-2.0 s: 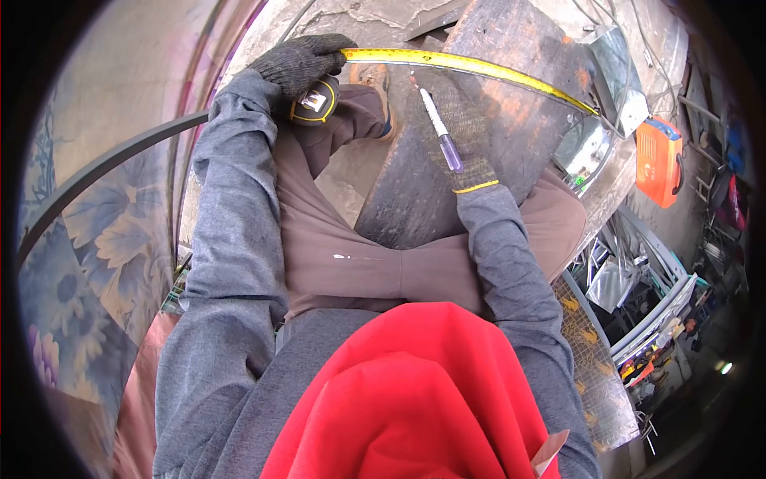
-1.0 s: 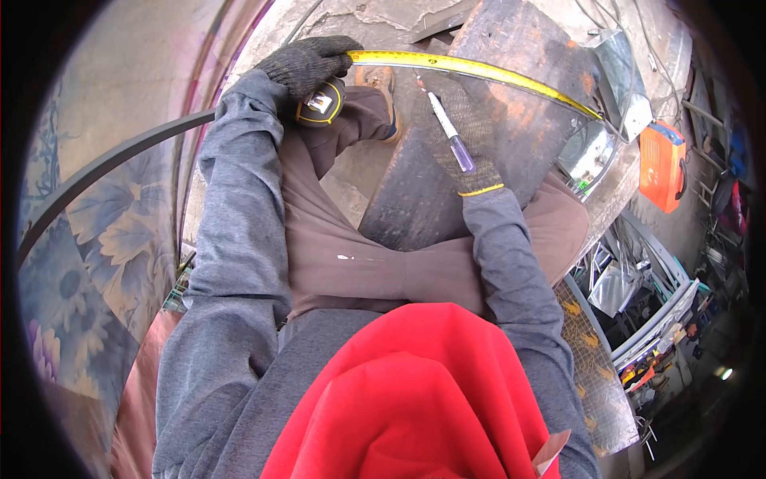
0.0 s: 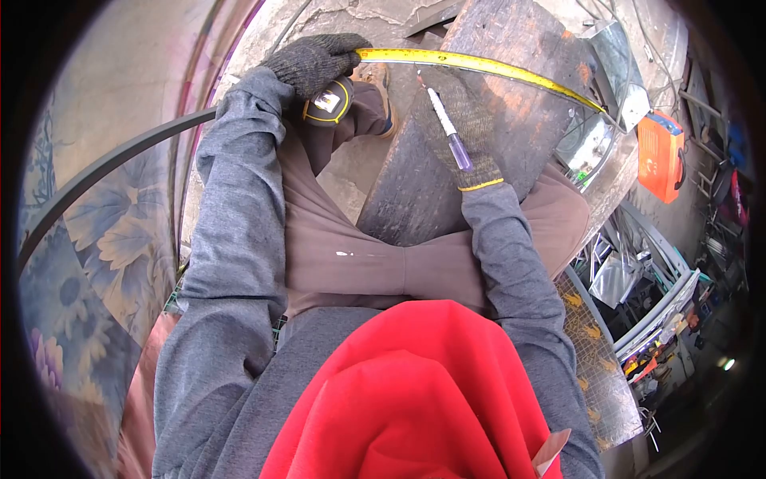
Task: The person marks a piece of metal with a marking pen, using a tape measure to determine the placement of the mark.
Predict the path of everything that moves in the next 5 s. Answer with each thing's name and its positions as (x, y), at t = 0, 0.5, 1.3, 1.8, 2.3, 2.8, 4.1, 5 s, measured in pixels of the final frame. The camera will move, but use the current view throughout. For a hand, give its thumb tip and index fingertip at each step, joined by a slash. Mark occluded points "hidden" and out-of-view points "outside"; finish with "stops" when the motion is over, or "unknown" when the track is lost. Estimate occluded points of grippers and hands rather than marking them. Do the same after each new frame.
white and purple marking pen: (448, 127) (448, 124) (448, 124) (444, 122) (443, 121) (442, 120) (434, 121) (430, 119)
right hand: (424, 101)/(427, 76) (426, 102)/(428, 76) (424, 103)/(425, 75) (420, 93)/(420, 70) (416, 101)/(420, 75) (420, 99)/(417, 70) (406, 93)/(411, 69) (401, 90)/(403, 71)

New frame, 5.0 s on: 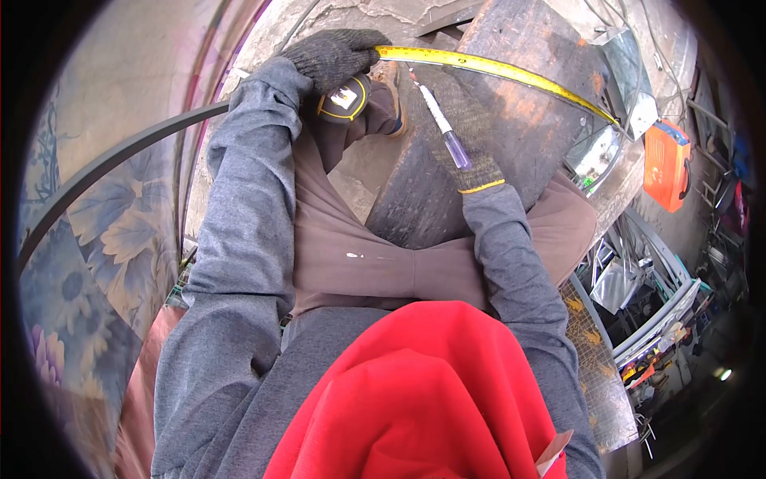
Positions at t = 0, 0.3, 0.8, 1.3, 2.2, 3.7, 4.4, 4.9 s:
black and yellow tape measure: (343, 98) (343, 98) (344, 98) (343, 98) (349, 109) (426, 166) (462, 204) (468, 181)
white and purple marking pen: (443, 125) (440, 122) (441, 122) (446, 123) (609, 264) (613, 260) (600, 248) (566, 223)
left hand: (371, 58)/(378, 43) (373, 56)/(379, 42) (374, 55)/(381, 43) (374, 55)/(382, 44) (384, 67)/(370, 55) (467, 123)/(468, 117) (486, 208)/(484, 177) (469, 211)/(479, 159)
right hand: (415, 94)/(417, 75) (417, 97)/(420, 77) (418, 95)/(420, 72) (431, 106)/(431, 80) (629, 236)/(630, 220) (630, 243)/(640, 235) (616, 230)/(631, 223) (582, 212)/(596, 198)

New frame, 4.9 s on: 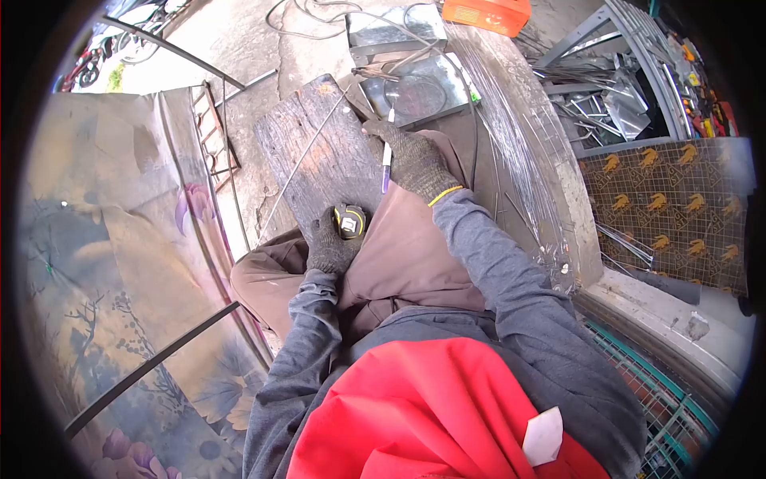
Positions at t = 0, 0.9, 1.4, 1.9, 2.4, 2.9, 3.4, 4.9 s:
black and yellow tape measure: (349, 222) (351, 200) stops
white and purple marking pen: (387, 165) (411, 125) (420, 111) (346, 83) (340, 88) (342, 86) (392, 112) (369, 74)
thin L-shaped metal rod: (302, 158) (311, 160) (306, 167) (296, 191) (293, 193) (299, 198) (298, 203) (295, 190)
left hand: (362, 234)/(334, 208) (271, 233)/(268, 225) (298, 251)/(295, 249) (333, 265)/(325, 256) (330, 268)/(321, 258) (329, 265)/(316, 257) (339, 278)/(321, 263) (320, 262)/(312, 266)
right hand: (378, 149)/(373, 132) (421, 143)/(419, 128) (406, 105)/(406, 99) (350, 81)/(336, 78) (342, 84)/(331, 82) (336, 88)/(331, 80) (372, 103)/(367, 89) (365, 73)/(364, 63)

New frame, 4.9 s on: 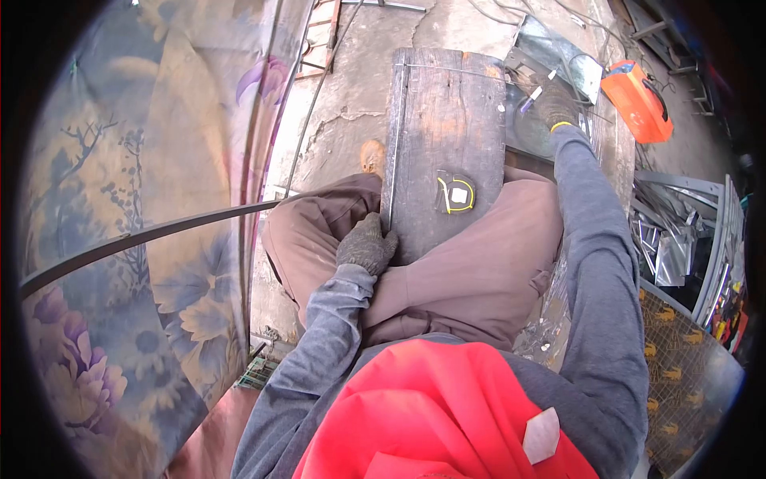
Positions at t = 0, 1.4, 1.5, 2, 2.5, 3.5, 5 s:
white and purple marking pen: (535, 93) (538, 189) (546, 201) (532, 269) (535, 262) (486, 301) (587, 228)
left hand: (392, 235)/(377, 230) (395, 236)/(376, 222) (399, 234)/(377, 221) (501, 287)/(488, 281) (489, 336)/(500, 322) (450, 337)/(459, 316) (475, 214)/(468, 170)
right hand: (534, 91)/(537, 80) (526, 166)/(528, 144) (531, 177)/(530, 157) (517, 240)/(518, 214) (523, 234)/(537, 220) (488, 286)/(492, 268) (585, 231)/(583, 218)

